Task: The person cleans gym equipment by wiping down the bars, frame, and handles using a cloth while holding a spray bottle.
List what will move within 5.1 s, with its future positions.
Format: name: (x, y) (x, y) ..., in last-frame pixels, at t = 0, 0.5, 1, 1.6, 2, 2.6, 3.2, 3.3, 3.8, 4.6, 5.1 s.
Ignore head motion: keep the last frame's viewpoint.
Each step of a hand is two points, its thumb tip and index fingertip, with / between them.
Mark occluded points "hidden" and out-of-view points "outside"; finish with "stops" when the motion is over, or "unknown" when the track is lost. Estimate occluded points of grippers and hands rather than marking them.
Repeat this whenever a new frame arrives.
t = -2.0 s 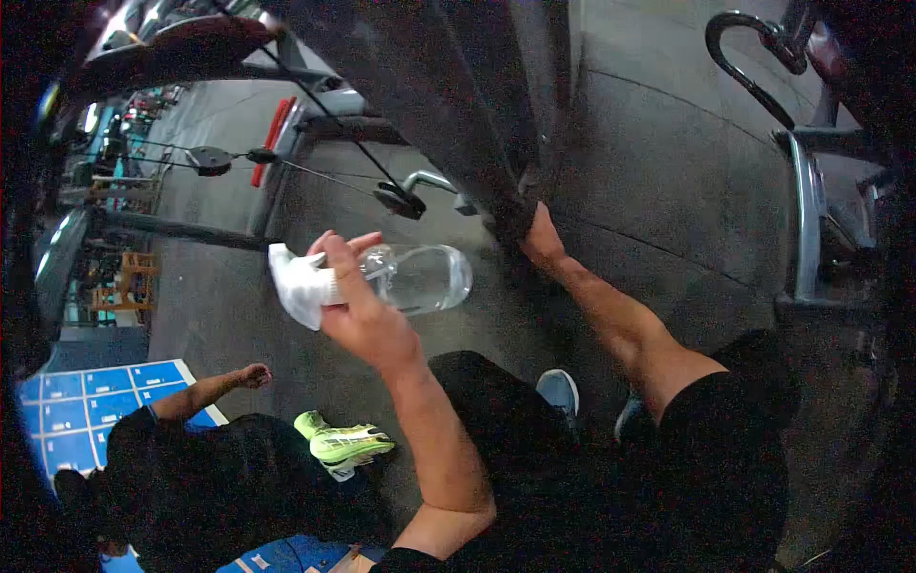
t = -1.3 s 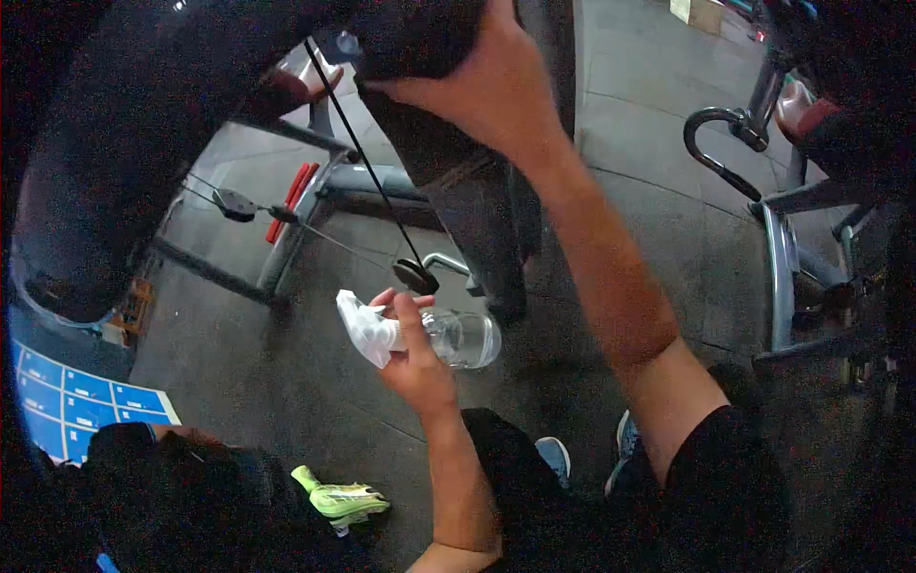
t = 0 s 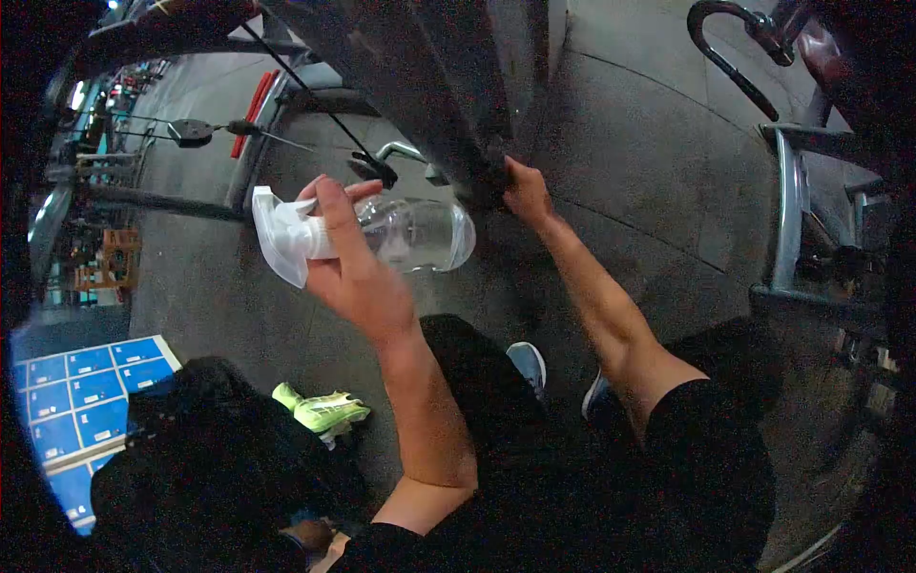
clear spray bottle with white trigger: (366, 235) (394, 182) hidden hidden hidden hidden hidden hidden hidden hidden hidden
dark cleaning cloth: (488, 178) (399, 41) hidden hidden hidden hidden hidden hidden hidden hidden hidden
left hand: (323, 187)/(333, 179) (436, 163)/(396, 130) unknown
right hand: (501, 188)/(497, 155) (372, 69)/(371, 29) unknown

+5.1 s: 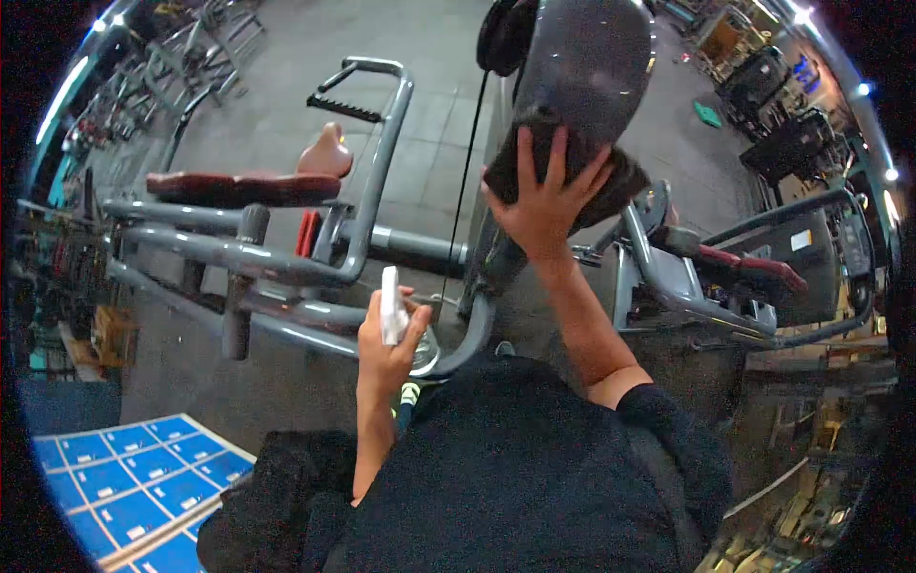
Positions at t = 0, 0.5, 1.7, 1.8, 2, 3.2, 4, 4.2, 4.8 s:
clear spray bottle with white trigger: (399, 321) (410, 319) (266, 353) (231, 353) (174, 345) (122, 303) (147, 293) (146, 285) (113, 290)
dark cleaning cloth: (563, 172) (585, 119) (462, 222) (432, 211) (232, 248) (176, 234) (222, 249) (212, 243) (150, 230)
left hand: (424, 311)/(408, 294) (437, 311)/(423, 291) (276, 332)/(265, 312) (237, 336)/(219, 302) (176, 335)/(170, 306) (122, 297)/(128, 289) (145, 282)/(156, 278) (146, 274)/(155, 272) (115, 285)/(119, 276)
right hand: (482, 183)/(518, 131) (492, 130)/(529, 61) (508, 207)/(496, 156) (468, 219)/(460, 176) (222, 264)/(212, 220) (172, 253)/(171, 230) (236, 260)/(208, 222) (221, 249)/(204, 221) (140, 235)/(139, 228)

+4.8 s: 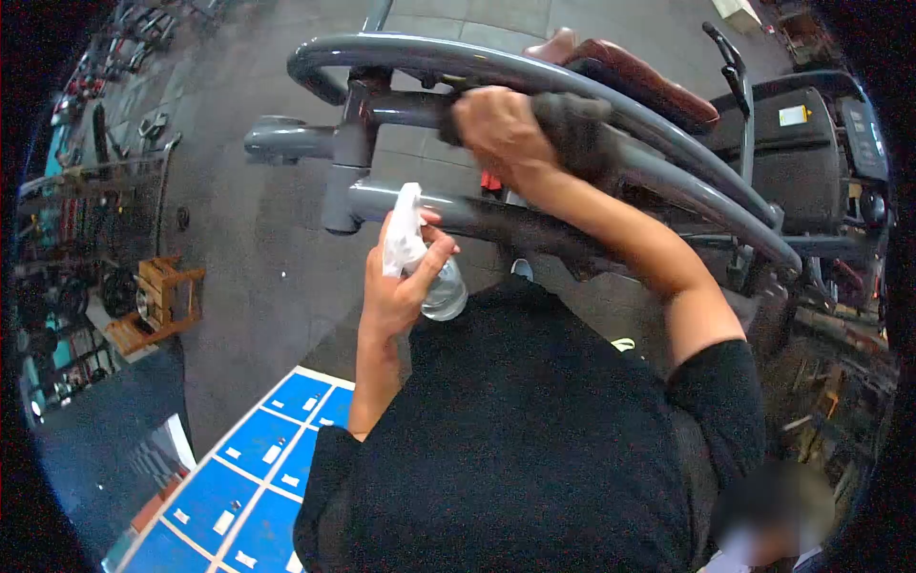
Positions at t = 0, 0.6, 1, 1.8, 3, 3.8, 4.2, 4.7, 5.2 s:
clear spray bottle with white trigger: (421, 258) (486, 223) (521, 241) (391, 279) (514, 279) (465, 273) (518, 278) (367, 303) (443, 313)
dark cleaning cloth: (551, 129) (656, 174) (757, 223) (513, 119) (693, 190) (652, 174) (770, 231) (471, 98) (651, 296)
left hand: (446, 245)/(433, 218) (517, 220)/(515, 188) (547, 239)/(539, 206) (416, 272)/(407, 242) (539, 285)/(539, 245) (491, 272)/(492, 233) (549, 284)/(546, 241) (390, 295)/(386, 264) (468, 318)/(471, 290)
right hand: (469, 125)/(471, 112) (631, 166)/(627, 142) (745, 222)/(748, 200) (423, 113)/(428, 113) (631, 159)/(662, 172) (609, 171)/(629, 144) (759, 211)/(770, 215) (375, 110)/(393, 96) (711, 343)/(708, 306)

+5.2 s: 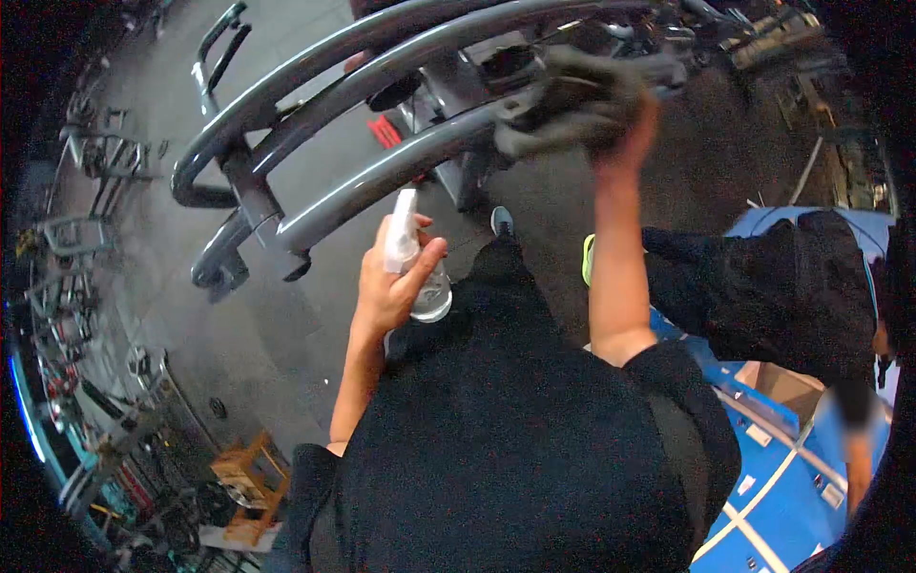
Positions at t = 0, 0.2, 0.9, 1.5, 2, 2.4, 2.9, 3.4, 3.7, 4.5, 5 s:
clear spray bottle with white trigger: (414, 258) (480, 223) (579, 157) (472, 217) (353, 325) (338, 332) (431, 242) (347, 338) (352, 325) (384, 290) (355, 333)
dark cleaning cloth: (568, 106) (696, 218) (678, 190) (646, 70) (451, 137) (343, 205) (637, 74) (361, 190) (345, 195) (496, 110) (326, 220)
left hand: (434, 243)/(421, 223) (511, 214)/(493, 193) (601, 131)/(568, 133) (485, 190)/(458, 187) (359, 307)/(342, 294) (344, 311)/(331, 305) (448, 229)/(431, 216) (356, 320)/(340, 314) (361, 306)/(344, 300) (394, 274)/(377, 260) (361, 315)/(344, 311)
right hand: (647, 90)/(617, 70) (740, 223)/(726, 193) (722, 200)/(707, 182) (649, 64)/(640, 57) (392, 136)/(416, 140) (290, 240)/(310, 213) (622, 53)/(629, 48) (312, 194)/(337, 191) (307, 228)/(326, 197) (474, 86)/(488, 89) (293, 240)/(312, 217)

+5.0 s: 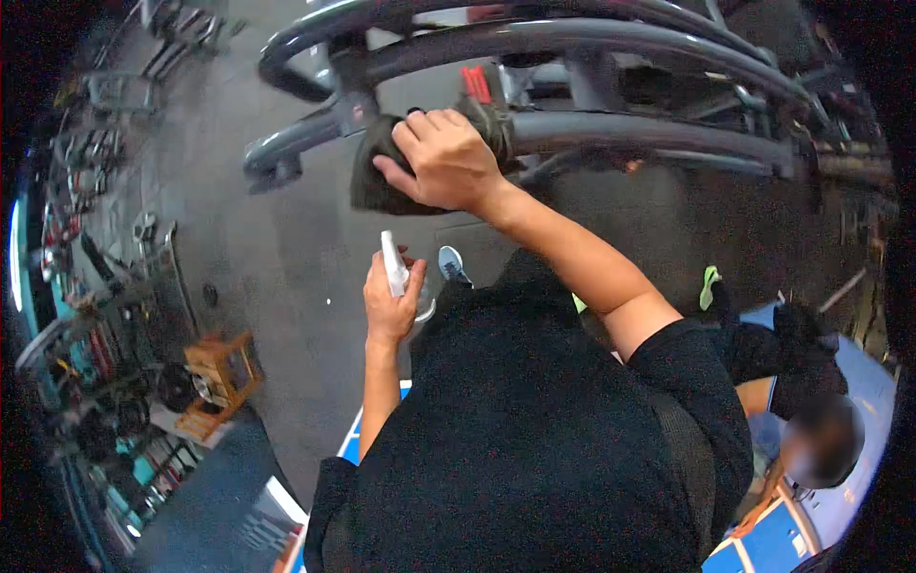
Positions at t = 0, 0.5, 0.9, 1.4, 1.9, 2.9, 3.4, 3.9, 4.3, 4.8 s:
clear spray bottle with white trigger: (404, 278) (573, 215) (468, 250) (375, 290) (402, 276) (375, 303) (366, 283) (385, 288) (403, 285) (408, 271)
dark cleaning cloth: (426, 155) (754, 145) (610, 132) (458, 143) (449, 145) (435, 140) (443, 136) (447, 135) (450, 143) (475, 140)
left hand: (418, 262)/(399, 251) (595, 212)/(580, 190) (491, 241)/(474, 226) (388, 272)/(374, 261) (416, 267)/(399, 255) (385, 286)/(371, 279) (376, 265)/(362, 255) (399, 271)/(381, 262) (419, 271)/(404, 256) (427, 259)/(408, 248)
right hand: (382, 162)/(412, 145) (751, 130)/(759, 125) (590, 106)/(605, 118) (452, 184)/(461, 103) (445, 177)/(441, 142) (429, 146)/(423, 119) (431, 151)/(421, 115) (444, 141)/(435, 115) (447, 160)/(442, 123) (479, 172)/(481, 144)

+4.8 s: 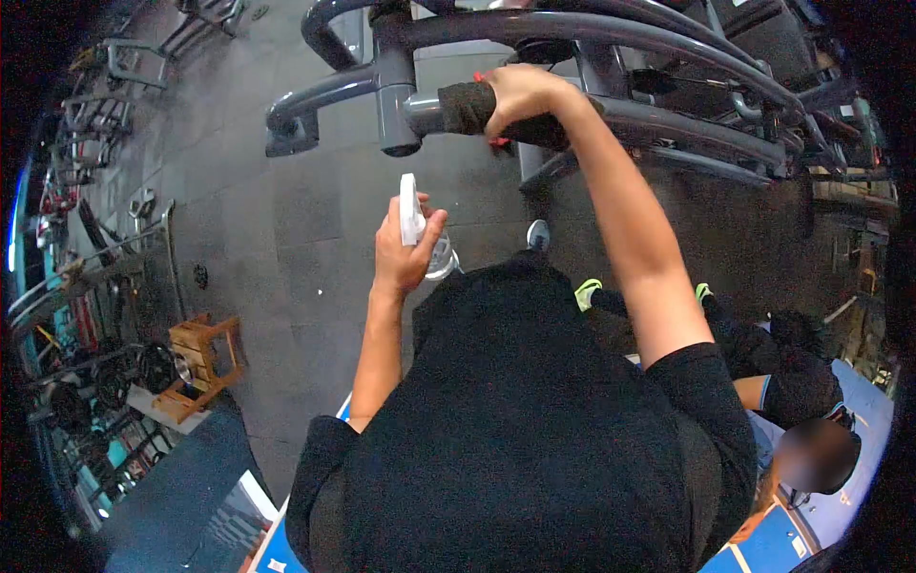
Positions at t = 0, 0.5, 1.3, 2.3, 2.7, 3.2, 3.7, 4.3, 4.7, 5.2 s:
clear spray bottle with white trigger: (422, 229) (401, 227) (386, 237) (372, 232) (426, 225) (413, 225) (447, 220) (504, 214) (469, 233) (436, 233)
dark cleaning cloth: (498, 113) (501, 113) (450, 108) (477, 106) (469, 113) (506, 114) (493, 112) (699, 130) (628, 119) (442, 109)
left hand: (443, 218)/(425, 207) (417, 213)/(402, 203) (403, 219)/(389, 209) (390, 218)/(376, 205) (442, 213)/(426, 199) (431, 211)/(413, 201) (470, 206)/(456, 194) (522, 201)/(505, 191) (486, 219)/(469, 209) (454, 216)/(440, 203)
right hand: (500, 141)/(503, 119) (502, 135)/(499, 122) (444, 108)/(446, 90) (464, 126)/(464, 81) (466, 133)/(472, 116) (511, 132)/(500, 110) (499, 129)/(501, 99) (692, 144)/(704, 107) (622, 134)/(626, 95) (443, 120)/(446, 102)

